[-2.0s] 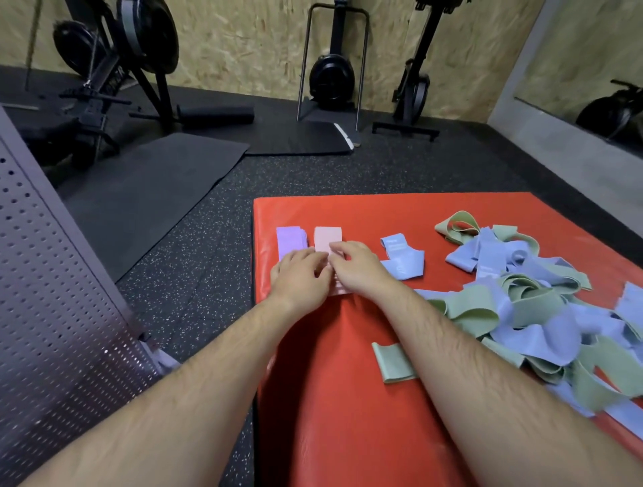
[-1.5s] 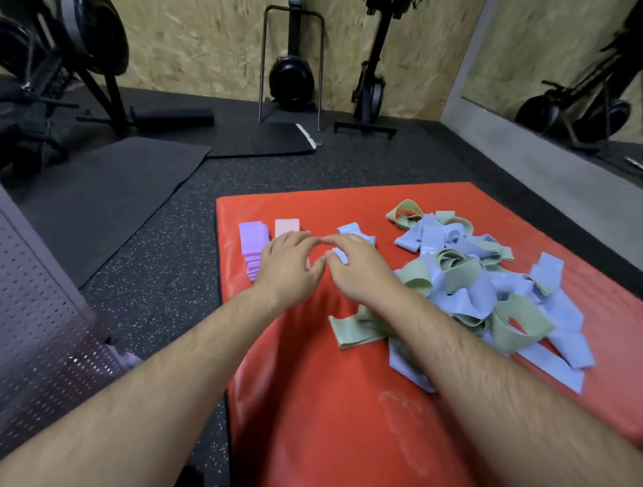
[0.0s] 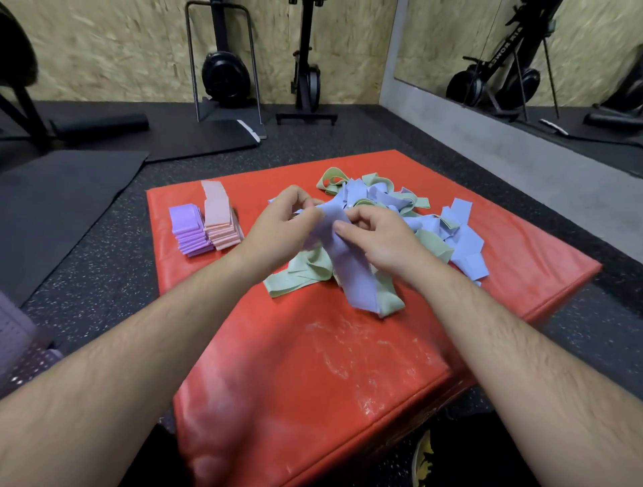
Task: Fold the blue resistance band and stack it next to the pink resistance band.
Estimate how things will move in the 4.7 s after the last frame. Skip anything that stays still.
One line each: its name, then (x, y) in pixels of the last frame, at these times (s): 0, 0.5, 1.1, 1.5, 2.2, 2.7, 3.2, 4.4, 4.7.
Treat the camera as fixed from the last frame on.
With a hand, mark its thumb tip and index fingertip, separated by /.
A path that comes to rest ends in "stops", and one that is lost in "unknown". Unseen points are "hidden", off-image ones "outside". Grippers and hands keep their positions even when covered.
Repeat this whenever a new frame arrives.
blue resistance band: (347, 256) (310, 267) (300, 298) (298, 340) (295, 355) stops
blue resistance band: hidden hidden (282, 246) (282, 246) (282, 246) (282, 246) (287, 239) (317, 197) (307, 207)
left hand: (317, 211)/(311, 216) (286, 289)/(285, 255) (224, 290)/(225, 295) (207, 336)/(209, 336) (208, 352)/(213, 342) (264, 293)/(261, 293) (280, 249)/(281, 245) (277, 193)/(300, 162) (289, 171)/(285, 180)
right hand: (337, 225)/(341, 235) (325, 289)/(322, 252) (366, 301)/(363, 297) (379, 338)/(373, 330) (377, 358)/(373, 348) (339, 303)/(343, 307) (297, 254)/(291, 258) (332, 177)/(324, 163) (309, 193)/(313, 208)

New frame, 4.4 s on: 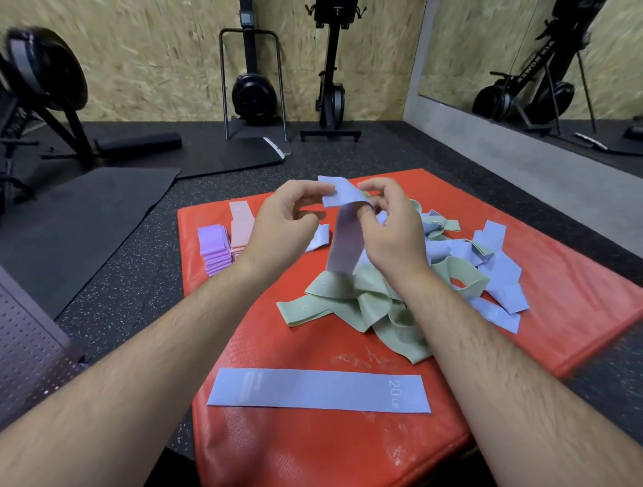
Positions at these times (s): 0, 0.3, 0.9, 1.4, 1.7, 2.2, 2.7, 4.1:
blue resistance band: (346, 226) (336, 236) (324, 265) (331, 326) (324, 360) (318, 382) (321, 386) (315, 390)
blue resistance band: (318, 237) (318, 237) (318, 237) (318, 237) (318, 237) (318, 237) (318, 237) (306, 230)
left hand: (305, 222)/(330, 191) (319, 201)/(315, 210) (241, 223)/(236, 231) (232, 320)/(219, 320) (226, 354)/(214, 350) (227, 377)/(223, 365) (251, 418)/(259, 386) (293, 262)/(296, 237)
right hand: (363, 206)/(354, 192) (339, 222)/(342, 237) (385, 290)/(388, 284) (416, 329)/(420, 327) (422, 375)/(416, 367) (410, 388)/(402, 379) (404, 420)/(397, 383) (312, 247)/(309, 238)

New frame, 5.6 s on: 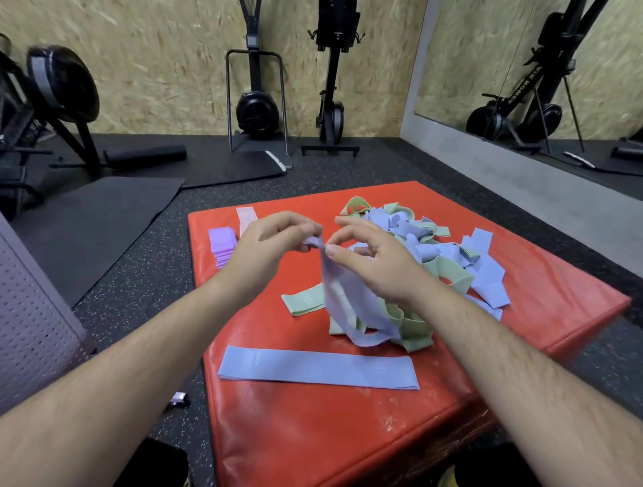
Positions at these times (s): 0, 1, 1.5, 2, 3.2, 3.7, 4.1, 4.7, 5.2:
blue resistance band: (347, 299) (318, 274) (327, 323) (318, 362) (340, 368) (322, 371) stops
blue resistance band: hidden hidden (384, 266) (384, 266) (384, 266) (384, 266) (383, 260) (381, 200) (315, 248)
left hand: (312, 230)/(319, 234) (273, 242)/(273, 234) (253, 307)/(249, 300) (249, 346)/(249, 341) (318, 386)/(322, 361) (360, 293)/(361, 276) (365, 286)/(372, 273) (376, 218)/(366, 182) (287, 204)/(290, 219)
right hand: (329, 248)/(326, 251) (338, 283)/(343, 279) (403, 327)/(406, 331) (388, 359)/(399, 363) (366, 384)/(360, 355) (380, 282)/(380, 283) (394, 281)/(403, 294) (397, 200)/(391, 174) (344, 202)/(342, 189)

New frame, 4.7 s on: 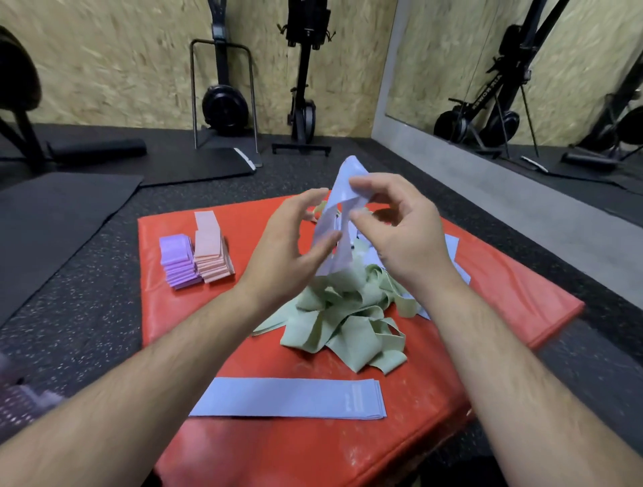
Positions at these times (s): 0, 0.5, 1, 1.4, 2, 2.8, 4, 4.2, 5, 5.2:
blue resistance band: (342, 213) (270, 266) (254, 294) (258, 307) (242, 291) (267, 286) (214, 287) (225, 294) (256, 253) (262, 271)
left hand: (337, 232)/(326, 193) (237, 216)/(239, 234) (260, 231)/(260, 234) (252, 209)/(261, 235) (198, 238)/(209, 223) (171, 243)/(177, 228) (172, 220)/(180, 203) (217, 238)/(227, 221) (155, 237)/(160, 223) (166, 254)/(170, 243)
right hand: (359, 213)/(352, 184) (301, 214)/(300, 200) (272, 236)/(264, 219) (257, 251)/(262, 252) (227, 274)/(235, 255) (320, 294)/(320, 285) (288, 287)/(287, 282) (239, 321)/(249, 274) (335, 253)/(332, 250) (338, 280)/(331, 273)

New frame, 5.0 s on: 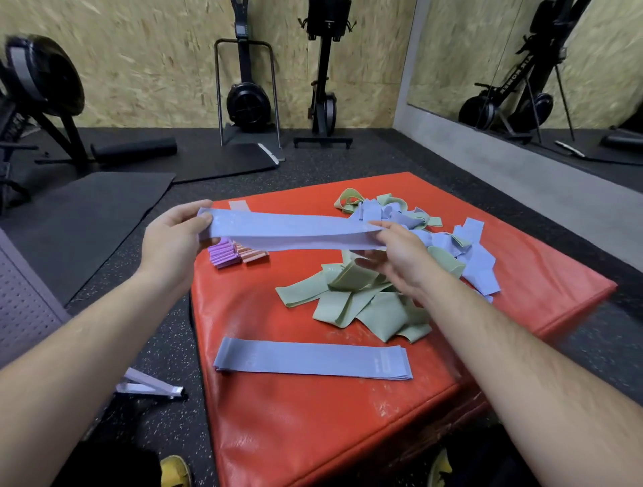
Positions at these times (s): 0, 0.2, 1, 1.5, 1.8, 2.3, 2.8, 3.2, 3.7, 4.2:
blue resistance band: (293, 231) (299, 247) (317, 325) (313, 350) (320, 355) (320, 360) stops
blue resistance band: (410, 239) (410, 239) (410, 239) (410, 239) (410, 239) (410, 239) (410, 239) (415, 239) (416, 240) (393, 189)
left hand: (209, 216)/(213, 205) (217, 232)/(221, 222) (235, 317)/(236, 309) (233, 342)/(234, 336) (272, 382)/(280, 353) (294, 362)/(297, 337) (370, 269)/(373, 247) (402, 240)/(407, 239) (405, 227)/(406, 231) (393, 144)/(389, 148)
right hand: (365, 230)/(361, 227) (368, 254)/(361, 248) (398, 336)/(395, 321) (395, 363)/(388, 347) (378, 389)/(367, 351) (367, 354)/(361, 329) (378, 261)/(375, 248) (427, 242)/(424, 229) (423, 239)/(421, 230) (415, 168)/(415, 174)

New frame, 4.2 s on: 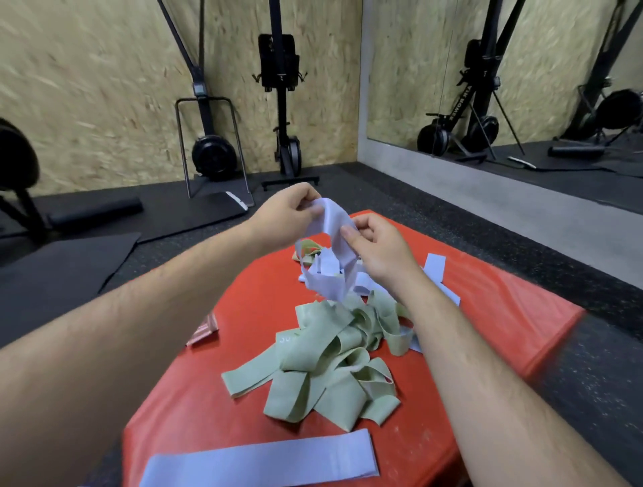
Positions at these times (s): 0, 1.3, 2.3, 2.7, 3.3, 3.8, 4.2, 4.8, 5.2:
blue resistance band: (330, 251) (239, 341) (217, 333) (244, 359) (271, 431) (266, 444) (272, 449) (274, 460) (274, 460)
left hand: (320, 207)/(317, 211) (203, 293)/(210, 293) (138, 314)/(145, 293) (140, 354)/(143, 332) (164, 457)/(164, 440) (161, 469)/(164, 454) outside/(201, 478) (238, 457)/(245, 415) (315, 327)/(318, 303)
right hand: (346, 229)/(347, 235) (224, 307)/(225, 310) (233, 354)/(239, 350) (308, 380)/(306, 368) (352, 435)/(341, 418) (347, 450)/(336, 429) outside/(330, 442) (304, 432)/(306, 405) (328, 319)/(325, 304)

